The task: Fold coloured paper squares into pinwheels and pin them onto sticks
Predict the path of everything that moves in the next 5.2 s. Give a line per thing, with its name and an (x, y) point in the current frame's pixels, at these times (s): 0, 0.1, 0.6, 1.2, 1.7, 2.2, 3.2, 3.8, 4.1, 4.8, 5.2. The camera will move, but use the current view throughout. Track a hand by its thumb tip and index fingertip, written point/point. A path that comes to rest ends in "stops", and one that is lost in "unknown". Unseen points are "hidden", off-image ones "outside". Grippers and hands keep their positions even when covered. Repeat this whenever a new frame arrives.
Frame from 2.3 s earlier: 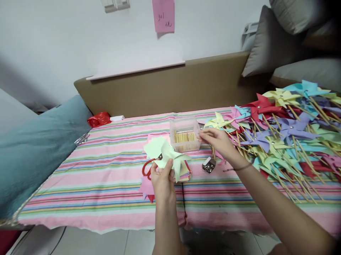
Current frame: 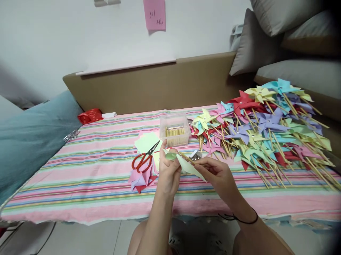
light green paper pinwheel: (184, 164) (185, 165) (186, 166) (184, 165) (185, 166) (186, 169) (187, 146) (183, 148) (181, 149) (172, 149) (170, 151)
thin wooden stick: (188, 159) (188, 160) (193, 159) (192, 160) (193, 161) (195, 165) (197, 154) (193, 156) (191, 158) (188, 158) (187, 161)
left hand: (183, 157)/(164, 139) (184, 158)/(165, 139) (184, 154)/(166, 138) (184, 156)/(165, 138) (182, 157)/(163, 138) (185, 159)/(169, 138) (174, 149)/(173, 143) (182, 149)/(169, 145) (180, 149)/(172, 146) (171, 148)/(162, 149) (167, 148)/(160, 150)
right hand: (195, 165)/(192, 167) (197, 167)/(194, 168) (201, 164)/(198, 167) (200, 164)/(194, 170) (200, 166)/(194, 166) (203, 169)/(195, 167) (203, 160)/(199, 159) (198, 160)/(194, 160) (195, 163)/(190, 161) (194, 165)/(191, 161) (194, 166)/(193, 167)

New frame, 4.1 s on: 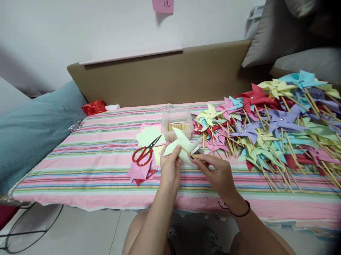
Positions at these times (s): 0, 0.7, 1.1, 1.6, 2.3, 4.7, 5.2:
light green paper pinwheel: (181, 145) (172, 144) (169, 146) (189, 129) (177, 131) (269, 87) (269, 87)
thin wooden stick: (191, 154) (187, 155) (186, 158) (197, 146) (186, 147) hidden hidden
left hand: (180, 145)/(172, 141) (171, 143)/(161, 143) (167, 143)/(159, 145) (169, 139)/(174, 142) (193, 148)/(192, 149) (183, 143)/(182, 145) (156, 154)/(157, 148)
right hand: (195, 160)/(190, 158) (194, 162)/(191, 158) (193, 163)/(193, 164) (200, 156)/(198, 158) (191, 158)/(188, 162) (336, 83)/(332, 96) (205, 153)/(202, 151)

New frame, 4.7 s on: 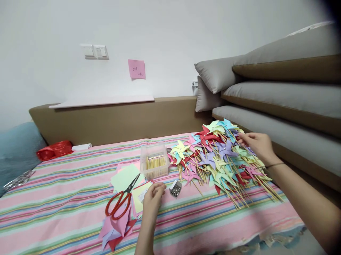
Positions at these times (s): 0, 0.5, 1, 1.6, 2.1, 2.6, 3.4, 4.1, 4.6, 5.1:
pale yellow paper square: (141, 198) (141, 198) (141, 198) (141, 208) (140, 208) (139, 204) (150, 192) (170, 188) (169, 202) (173, 202)
small white sheet of adhesive dots: (143, 196) (143, 196) (146, 196) (133, 198) (132, 198) (132, 195) (144, 195) (145, 197) stops
left hand: (164, 184)/(164, 184) (139, 199)/(139, 192) (147, 201)/(144, 197) (138, 198)/(136, 203) (137, 197)/(135, 201) (134, 195)/(135, 196) (147, 196)/(144, 197) (153, 184)/(159, 192) (172, 188)/(173, 185) (176, 193)/(175, 191)
right hand: (238, 134)/(240, 140) (183, 190)/(181, 188) (153, 206)/(150, 210) (154, 208)/(153, 210) (154, 210)/(152, 211) (157, 199)/(155, 202) (164, 186)/(167, 185) (179, 183)/(181, 178) (185, 186)/(181, 192) (183, 183)/(189, 170)

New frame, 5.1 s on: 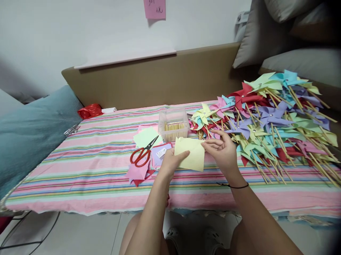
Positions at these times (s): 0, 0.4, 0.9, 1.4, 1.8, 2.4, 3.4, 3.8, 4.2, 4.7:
left hand: (191, 152)/(190, 150) (187, 150)/(186, 150) (189, 151)/(188, 150) (189, 151)/(188, 149) (189, 151)/(186, 148) (179, 144)/(178, 147) (178, 145)/(176, 147) (174, 138)/(177, 146) (181, 144)/(178, 148) (194, 152)/(188, 145)
right hand: (201, 143)/(210, 132) (203, 144)/(210, 135) (200, 146)/(208, 138) (203, 143)/(214, 135) (202, 145)/(212, 138) (202, 145)/(212, 138) (198, 146)/(198, 149) (200, 145)/(199, 149) (200, 145)/(200, 148) (207, 142)/(207, 142)

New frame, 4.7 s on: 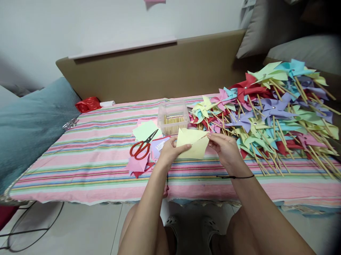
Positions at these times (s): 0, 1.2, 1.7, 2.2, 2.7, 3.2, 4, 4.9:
pale yellow paper square: (192, 144) (188, 142) (190, 143) (189, 145) (189, 144) (190, 157) (193, 159) (192, 159)
left hand: (193, 145)/(187, 138) (191, 147)/(186, 138) (192, 146)/(189, 139) (192, 143)/(187, 137) (192, 142)/(185, 135) (184, 138)/(182, 141) (192, 150)/(187, 139) (194, 152)/(186, 146)
right hand: (207, 134)/(207, 135) (196, 142)/(195, 141) (192, 145)/(196, 142) (192, 145)/(196, 137) (192, 142)/(203, 127) (192, 154)/(196, 134) stops

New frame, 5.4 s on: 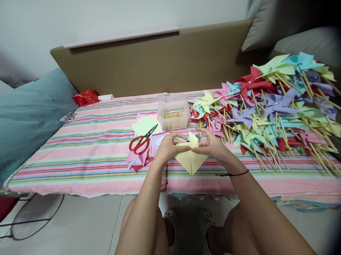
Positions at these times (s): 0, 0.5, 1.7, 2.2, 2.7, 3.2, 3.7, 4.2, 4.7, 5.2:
pale yellow paper square: (192, 154) (194, 138) (194, 138) (194, 138) (196, 139) (195, 140) (194, 140) (193, 141) (192, 140) (193, 145)
left hand: (195, 149)/(186, 141) (192, 134)/(180, 127) (187, 135)/(176, 125) (185, 133)/(179, 132) (192, 136)/(192, 137) (196, 137)/(181, 135) (196, 138)/(183, 134) (196, 138)/(180, 135) (194, 137)/(178, 135) (194, 142)/(179, 132)
right hand: (192, 149)/(195, 130) (198, 134)/(208, 125) (198, 135)/(208, 125) (198, 135)/(208, 126) (198, 134)/(209, 126) (197, 137)/(207, 125) (196, 137)/(206, 125) (196, 137)/(205, 125) (195, 136)/(204, 124) (195, 139)/(203, 127)

